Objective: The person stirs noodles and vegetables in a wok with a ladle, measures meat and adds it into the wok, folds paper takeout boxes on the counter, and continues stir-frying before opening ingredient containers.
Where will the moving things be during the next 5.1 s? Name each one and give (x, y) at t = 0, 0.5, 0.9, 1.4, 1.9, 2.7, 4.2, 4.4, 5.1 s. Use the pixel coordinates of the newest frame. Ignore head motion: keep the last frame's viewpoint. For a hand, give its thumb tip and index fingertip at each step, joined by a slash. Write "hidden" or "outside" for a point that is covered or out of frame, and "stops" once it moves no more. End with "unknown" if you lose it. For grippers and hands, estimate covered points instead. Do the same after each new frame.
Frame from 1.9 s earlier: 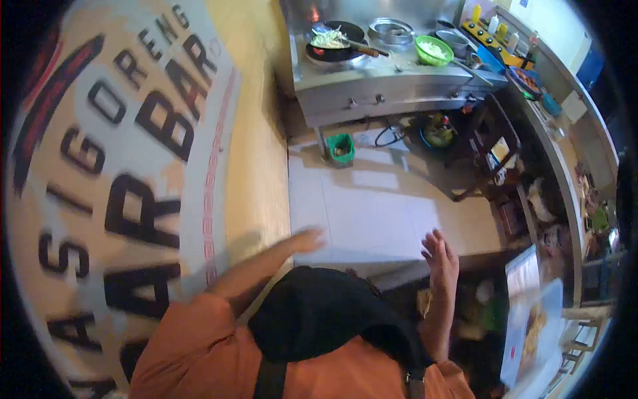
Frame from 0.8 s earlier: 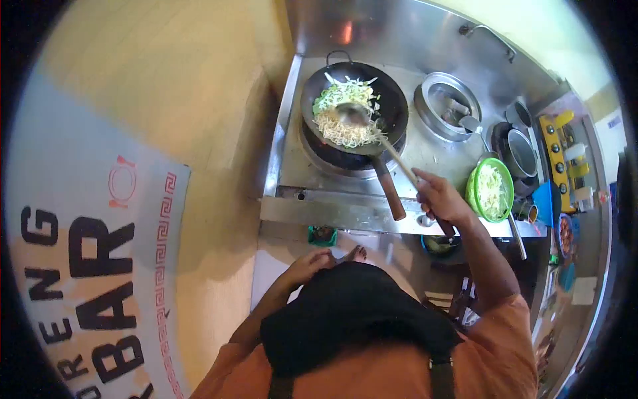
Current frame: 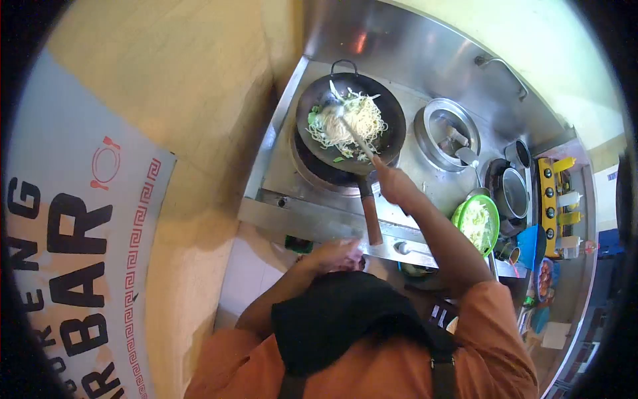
long metal ladle: (359, 140) (420, 184) (391, 168) (439, 191) (387, 125) (419, 194) (375, 148) (394, 172) (392, 158)
noodles with chopped vegetables: (349, 124) (374, 149) (361, 137) (364, 149) (355, 134) (371, 141) (353, 136) (366, 155) (360, 129)
left hand: (357, 244)/(362, 245) (392, 220)/(388, 222) (376, 210)/(375, 217) (386, 214)/(381, 219) (373, 212)/(369, 214) (377, 216)/(372, 215) (366, 215)/(362, 211) (381, 220)/(376, 225) (373, 215)/(368, 215)
right hand: (382, 174)/(376, 154) (445, 206)/(436, 193) (407, 196)/(403, 175) (467, 205)/(457, 187) (399, 152)/(398, 138) (454, 214)/(444, 198) (399, 171)/(394, 160) (428, 195)/(422, 178) (412, 191)/(410, 173)

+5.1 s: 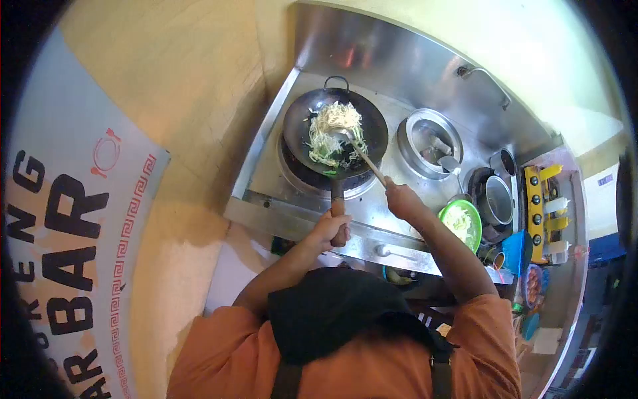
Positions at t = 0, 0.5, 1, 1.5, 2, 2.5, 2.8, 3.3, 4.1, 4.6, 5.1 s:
long metal ladle: (365, 158) (379, 179) (368, 175) (340, 144) (397, 173) (374, 126) (358, 155) (370, 146) (410, 157) (364, 177) (397, 179)
noodles with chopped vegetables: (335, 131) (332, 138) (328, 130) (333, 138) (340, 141) (332, 129) (329, 140) (342, 142) (350, 142) (341, 130) (333, 141)
left hand: (350, 214)/(346, 214) (359, 217)/(353, 215) (344, 214)/(340, 216) (354, 214)/(350, 217) (359, 215)/(355, 216) (330, 237)/(335, 231) (314, 250)/(316, 250) (295, 242)/(301, 243) (361, 214)/(357, 218) (348, 215)/(344, 221) (354, 214)/(352, 219)
right hand: (389, 192)/(388, 176) (416, 204)/(408, 194) (401, 211)/(398, 191) (368, 172)/(366, 158) (439, 209)/(432, 187) (395, 163)/(395, 148) (396, 186)/(388, 169) (400, 174)/(396, 162) (462, 184)/(451, 171) (398, 207)/(392, 192) (443, 213)/(436, 197)

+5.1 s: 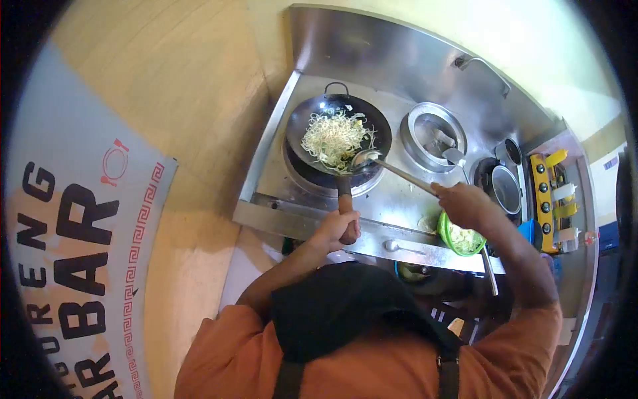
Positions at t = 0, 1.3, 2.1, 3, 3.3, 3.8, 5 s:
long metal ladle: (399, 173) (385, 149) (382, 155) (392, 160) (395, 175) (351, 128) (361, 143)
noodles with chopped vegetables: (334, 139) (340, 138) (342, 153) (331, 144) (331, 137) (327, 137) (344, 134)
left hand: (359, 210)/(357, 215) (351, 211)/(349, 214) (360, 212)/(357, 217) (363, 212)/(361, 220) (352, 211)/(349, 215) (167, 343)/(214, 347) (349, 234)/(352, 242)
right hand: (447, 203)/(439, 187) (416, 177)/(411, 163) (410, 181)/(408, 174) (430, 191)/(421, 172) (441, 206)/(428, 186) (372, 159)/(371, 141) (382, 178)/(378, 161)

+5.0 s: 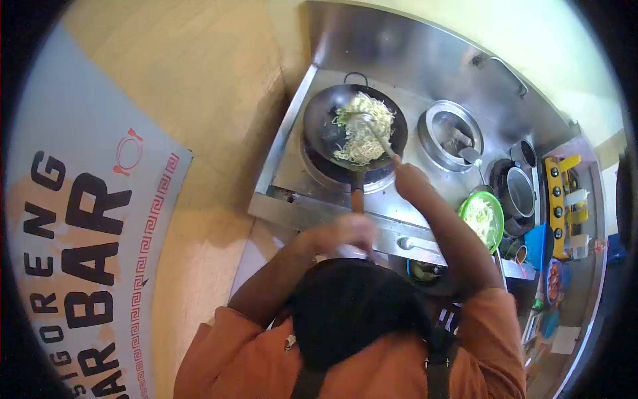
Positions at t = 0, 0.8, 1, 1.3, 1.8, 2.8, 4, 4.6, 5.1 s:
black wok with wooden handle: (355, 127) (358, 128) (358, 127) (357, 132) (355, 127) (356, 145) (356, 127) stops
long metal ladle: (380, 139) (413, 176) (392, 149) (400, 172) (396, 139) (396, 189) (403, 174) (387, 153) (390, 177)
noodles with chopped vegetables: (363, 129) (363, 132) (361, 128) (356, 129) (351, 131) (359, 151) (359, 132) (348, 137) (356, 128)
left hand: (368, 229)/(370, 238) (375, 203)/(372, 207) (372, 203)/(370, 206) (376, 206)/(373, 211) (363, 197)/(366, 205) (355, 226)/(352, 233) (369, 208)/(365, 206) (324, 237)/(332, 241) (342, 258)/(342, 255)
right hand: (400, 175)/(397, 157) (457, 211)/(450, 195) (418, 183)/(417, 170) (434, 204)/(429, 188) (424, 175)/(421, 156) (440, 238)/(434, 208) (441, 212)/(432, 186) (422, 193)/(414, 172) (392, 236)/(405, 216)

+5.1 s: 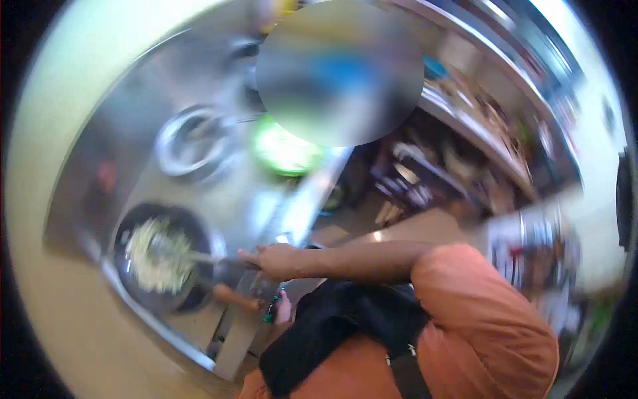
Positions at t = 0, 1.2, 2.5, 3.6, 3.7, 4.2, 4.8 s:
clear plastic tub of sliced meat: hidden (481, 356) (490, 180) (447, 146) (449, 149) (440, 138) (430, 139)
left hand: (291, 297)/(290, 295) (438, 346)/(435, 337) (493, 177)/(483, 173) (449, 137)/(444, 138) (454, 139)/(449, 139) (440, 133)/(432, 132) (435, 136)/(420, 136)
right hand: (266, 271)/(249, 248) (484, 360)/(481, 361) (526, 240)/(526, 242) (459, 196)/(459, 195) (471, 183)/(469, 183) (469, 169)/(469, 163) (447, 99)/(446, 95)

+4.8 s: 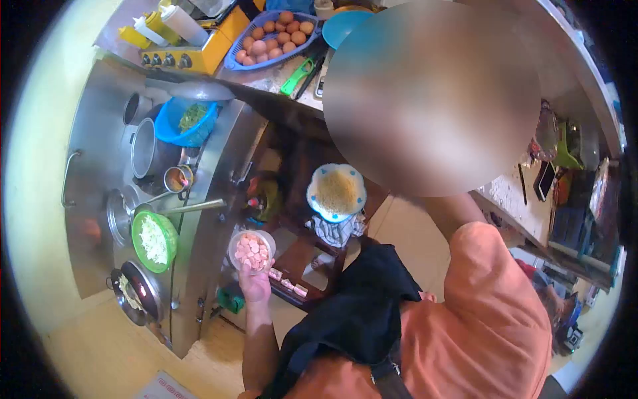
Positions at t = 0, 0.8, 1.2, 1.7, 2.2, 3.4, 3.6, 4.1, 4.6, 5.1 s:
clear plastic tub of sliced meat: (252, 251) (313, 51) (334, 6) (309, 6) (284, 29) (329, 25) (322, 25) (252, 157) (262, 232) (263, 235)
handful of pink meat slices: hidden hidden hidden (355, 37) (351, 42) (351, 42) (351, 42) (351, 42) (342, 46) (349, 43)
left hand: (244, 261)/(246, 241) (292, 50)/(316, 47) outside/(334, 3) outside/(301, 1) (254, 23)/(279, 23) (300, 7)/(320, 17) (292, 12)/(316, 19) (220, 158)/(248, 146) (232, 240)/(254, 219) (235, 245)/(253, 222)
right hand: (356, 118)/(360, 103) (331, 83)/(327, 74) (335, 13)/(329, 4) (356, 26)/(355, 24) (352, 51)/(351, 45) (330, 20)/(324, 16) (324, 15)/(319, 9) (345, 49)/(344, 42) (350, 26)/(355, 24) (353, 24)/(356, 20)

